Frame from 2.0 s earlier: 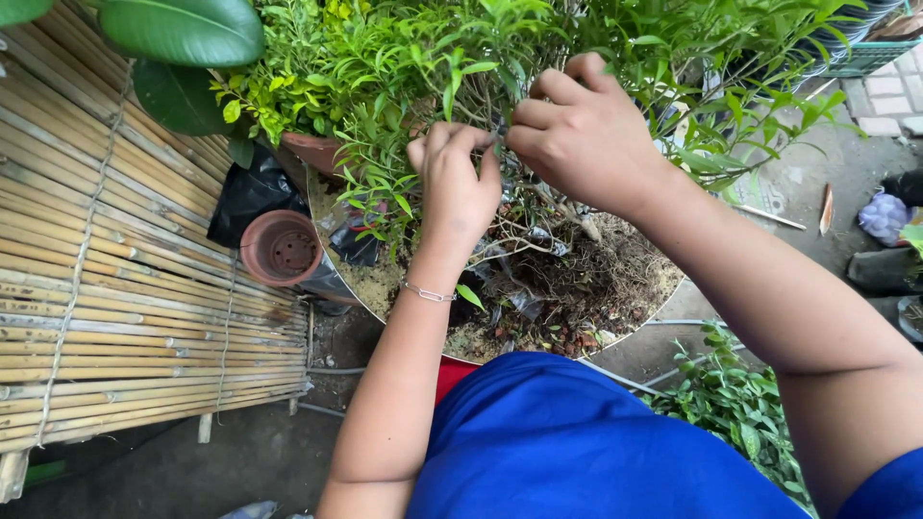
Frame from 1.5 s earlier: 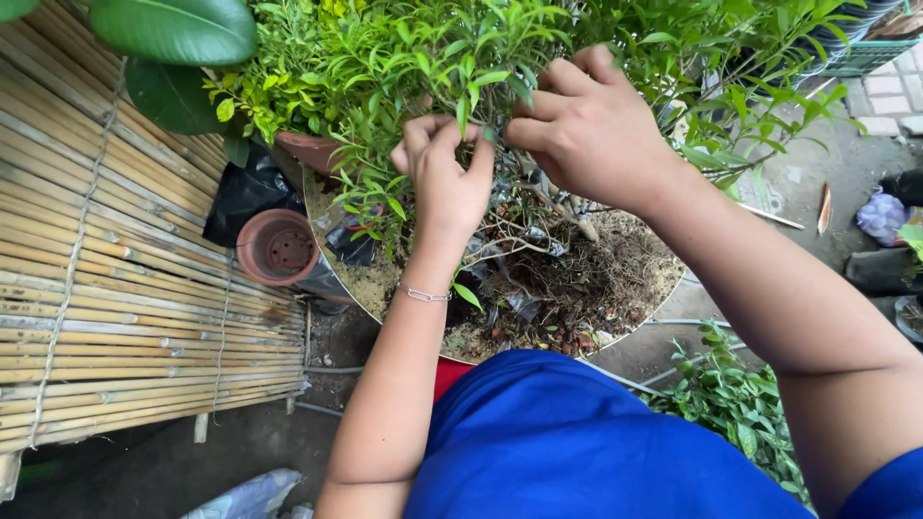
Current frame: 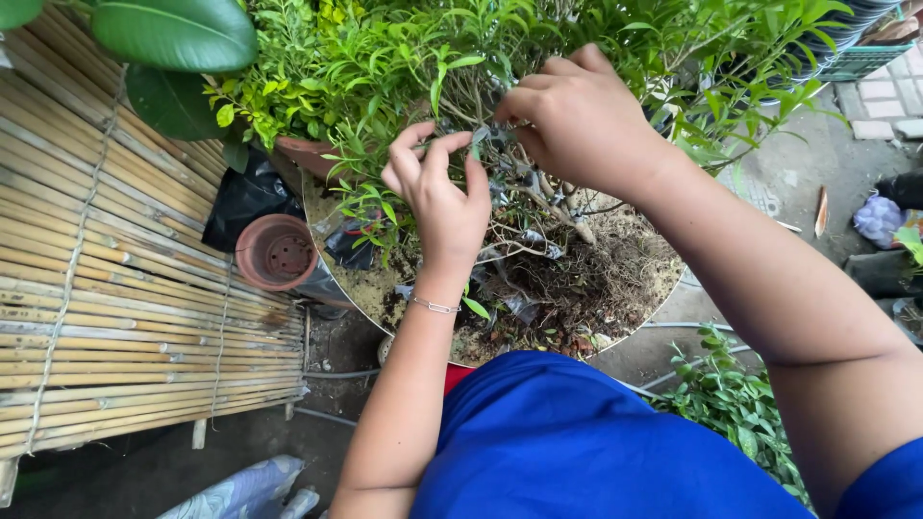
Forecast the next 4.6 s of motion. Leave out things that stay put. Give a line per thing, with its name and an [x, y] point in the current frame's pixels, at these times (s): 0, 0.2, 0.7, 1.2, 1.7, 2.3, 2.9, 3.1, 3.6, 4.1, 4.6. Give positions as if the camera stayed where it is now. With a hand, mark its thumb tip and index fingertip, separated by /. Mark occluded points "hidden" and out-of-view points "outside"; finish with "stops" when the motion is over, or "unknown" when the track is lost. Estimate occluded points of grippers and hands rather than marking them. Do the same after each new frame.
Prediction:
left hand: [477, 161]/[468, 144] [495, 162]/[468, 152] [489, 158]/[470, 135] [481, 160]/[473, 158] [482, 161]/[473, 161] [480, 165]/[475, 160] [497, 159]/[495, 159] [498, 160]/[496, 159] [489, 150]/[485, 149] [482, 157]/[481, 149] [495, 167]/[489, 170]
right hand: [523, 134]/[512, 128] [523, 134]/[507, 132] [516, 130]/[501, 121] [522, 135]/[509, 137] [504, 130]/[530, 122] [527, 136]/[527, 130] [524, 116]/[536, 112] [528, 112]/[534, 111] [511, 141]/[518, 132] [505, 147]/[510, 139] [516, 146]/[512, 134]

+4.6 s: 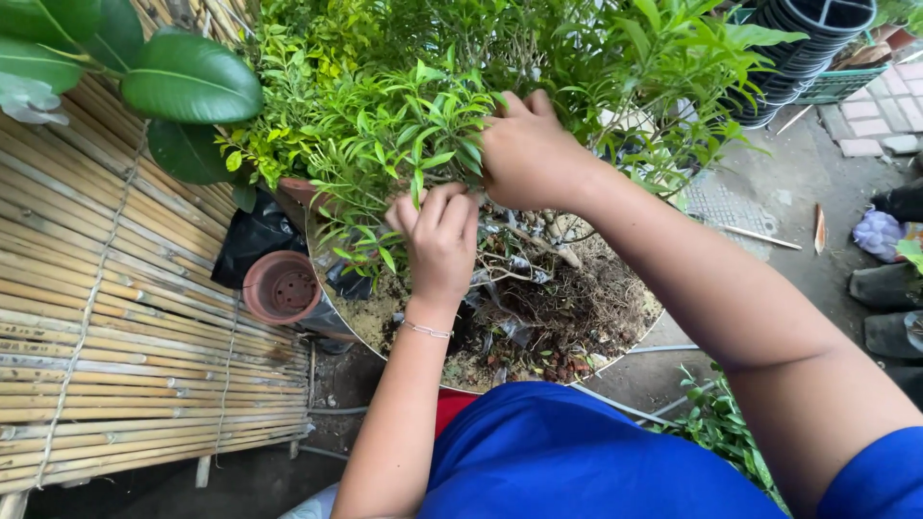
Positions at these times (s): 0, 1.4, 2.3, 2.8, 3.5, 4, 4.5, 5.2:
small leafy tree with wrapped branches: [537, 130] [525, 138] [521, 146] [524, 144] [521, 150] [523, 162] [519, 158] [534, 138]
thin grey plastic strip: hidden [456, 184] [443, 190] [457, 193] [462, 190] [454, 190] [455, 179] [481, 168]
left hand: [477, 198]/[470, 201] [447, 198]/[444, 185] [445, 202]/[436, 188] [462, 202]/[447, 191] [445, 202]/[449, 191] [432, 205]/[438, 192] [445, 200]/[442, 178] [479, 176]/[477, 153]
right hand: [496, 178]/[492, 166] [485, 189]/[488, 192] [473, 185]/[473, 183] [482, 188]/[467, 185] [486, 178]/[503, 170] [487, 171]/[499, 175] [483, 328]/[468, 309] [464, 286]/[457, 276]

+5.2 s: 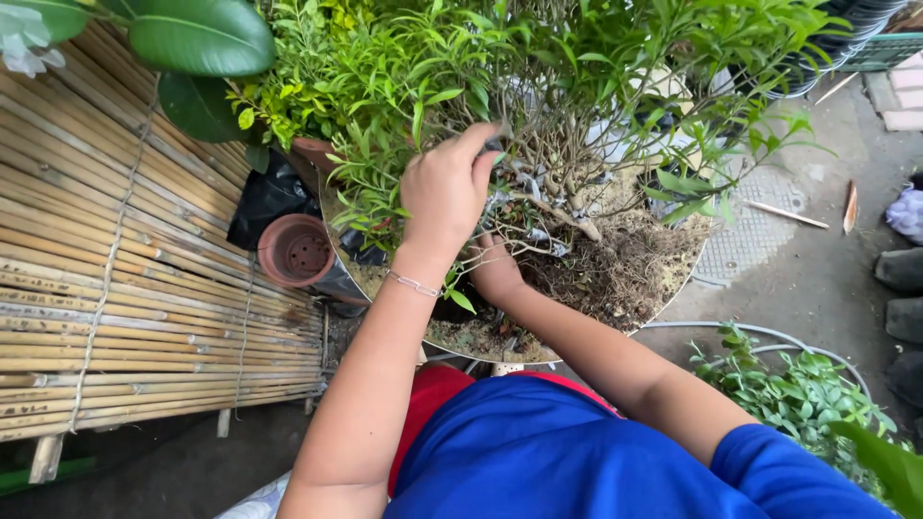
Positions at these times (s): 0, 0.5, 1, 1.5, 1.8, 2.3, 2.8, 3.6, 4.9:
small leafy tree with wrapped branches: [555, 110] [568, 88] [550, 96] [553, 101] [553, 101] [554, 100] [570, 106] [563, 112] [587, 115]
thin grey plastic strip: [498, 141] [471, 139] [458, 138] [467, 141] [469, 140] [465, 148] [468, 154] [472, 162] hidden
small wooden-handled knife: hidden [498, 286] [535, 159] [500, 149] [492, 145] [501, 148] [485, 153] [490, 166] [568, 272]
left hand: [495, 150]/[493, 125] [469, 145]/[473, 138] [460, 148]/[456, 143] [463, 159]/[458, 156] [460, 159]/[459, 152] [457, 164]/[457, 157] [458, 169]/[456, 163] [459, 179]/[457, 174] [407, 243]/[408, 234]
right hand: [476, 260]/[470, 250] [524, 293]/[509, 280] [536, 171]/[541, 153] [502, 159]/[506, 141] [498, 155]/[495, 135] [508, 161]/[502, 143] [499, 164]/[492, 146] [508, 179]/[496, 155] [541, 262]/[549, 271]

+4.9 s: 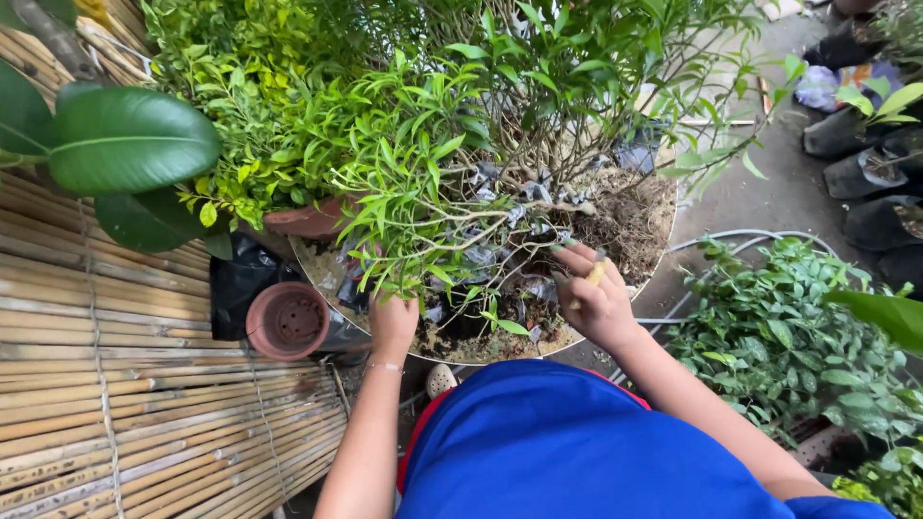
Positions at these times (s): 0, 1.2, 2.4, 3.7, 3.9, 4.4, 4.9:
small leafy tree with wrapped branches: [537, 115] [537, 115] [525, 135] [499, 94] [495, 98] [518, 103] [513, 116]
small wooden-handled knife: [591, 277] outside [898, 361] [591, 87] [600, 86] [620, 84] [597, 107]
left hand: [411, 293]/[407, 283] [638, 296]/[644, 261] [516, 245]/[538, 210] [497, 208]/[502, 183] [499, 222]/[512, 186] [537, 217]/[517, 194] [533, 200]/[530, 184]
right hand: [559, 274]/[573, 283] outside [805, 391]/[821, 373] [538, 171]/[567, 87] [540, 136]/[579, 84] [570, 99]/[608, 74] [551, 132]/[588, 98]

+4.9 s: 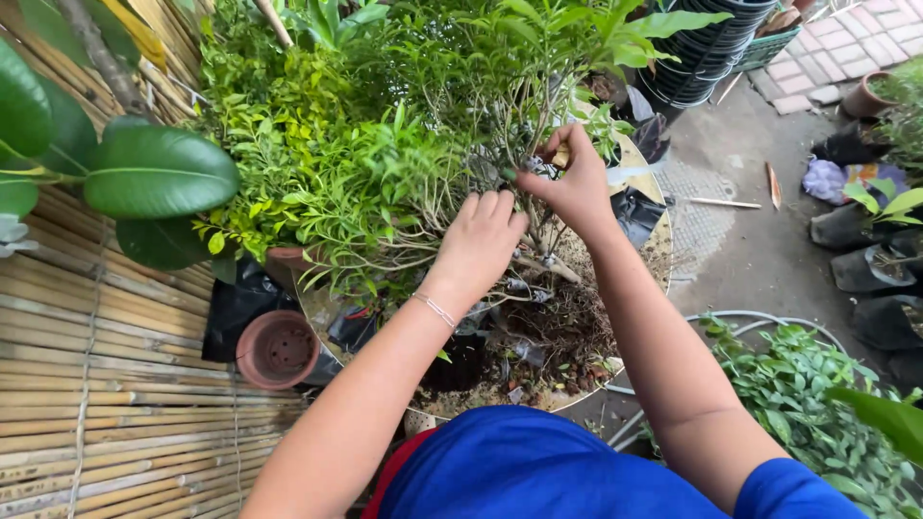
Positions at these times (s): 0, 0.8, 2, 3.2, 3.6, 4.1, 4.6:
small leafy tree with wrapped branches: [498, 166] [501, 171] [491, 174] [508, 178] stops
small wooden-handled knife: [560, 159] [569, 163] [554, 174] [512, 204] hidden hidden hidden
left hand: [500, 236]/[500, 222] [473, 234]/[466, 228] [487, 220]/[491, 208] [481, 219]/[489, 201] [485, 221]/[494, 192] [483, 216]/[487, 200] [480, 216]/[484, 198]
right hand: [519, 177]/[553, 151] [526, 175]/[565, 154] [517, 194]/[547, 160] [510, 217]/[502, 206] [515, 215]/[497, 210] [499, 207]/[498, 198] [512, 206]/[492, 199]

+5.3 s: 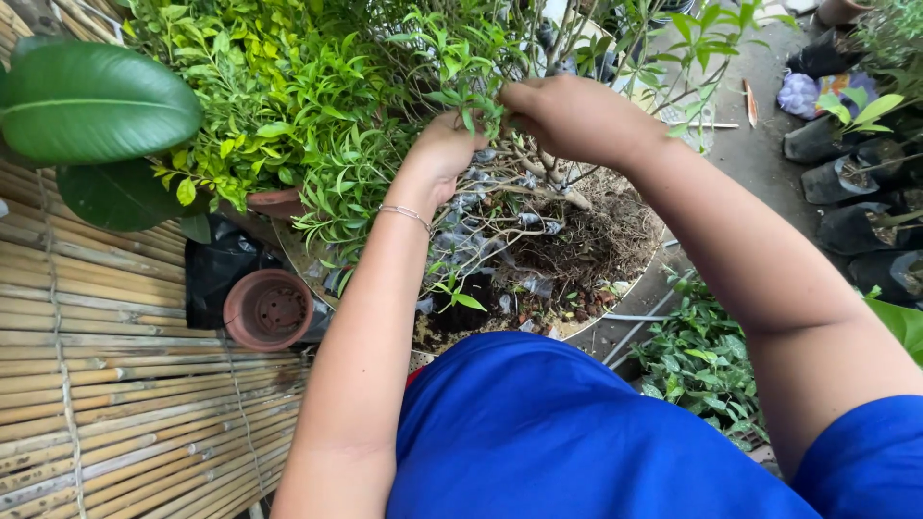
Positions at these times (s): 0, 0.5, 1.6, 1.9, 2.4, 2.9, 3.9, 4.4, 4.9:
small leafy tree with wrapped branches: [512, 95] [513, 93] [540, 83] [537, 84] [536, 82] [536, 85] stops
small wooden-handled knife: hidden [525, 187] [507, 158] [507, 156] [515, 157] [528, 139] [525, 150] [533, 148] [515, 157]
right hand: [522, 125]/[518, 113] [524, 193]/[533, 178] [507, 167]/[510, 150] [508, 168]/[510, 151] [518, 167]/[517, 152] [550, 147]/[543, 135] [538, 163]/[529, 155] [546, 155]/[544, 135] [517, 160]/[510, 133]

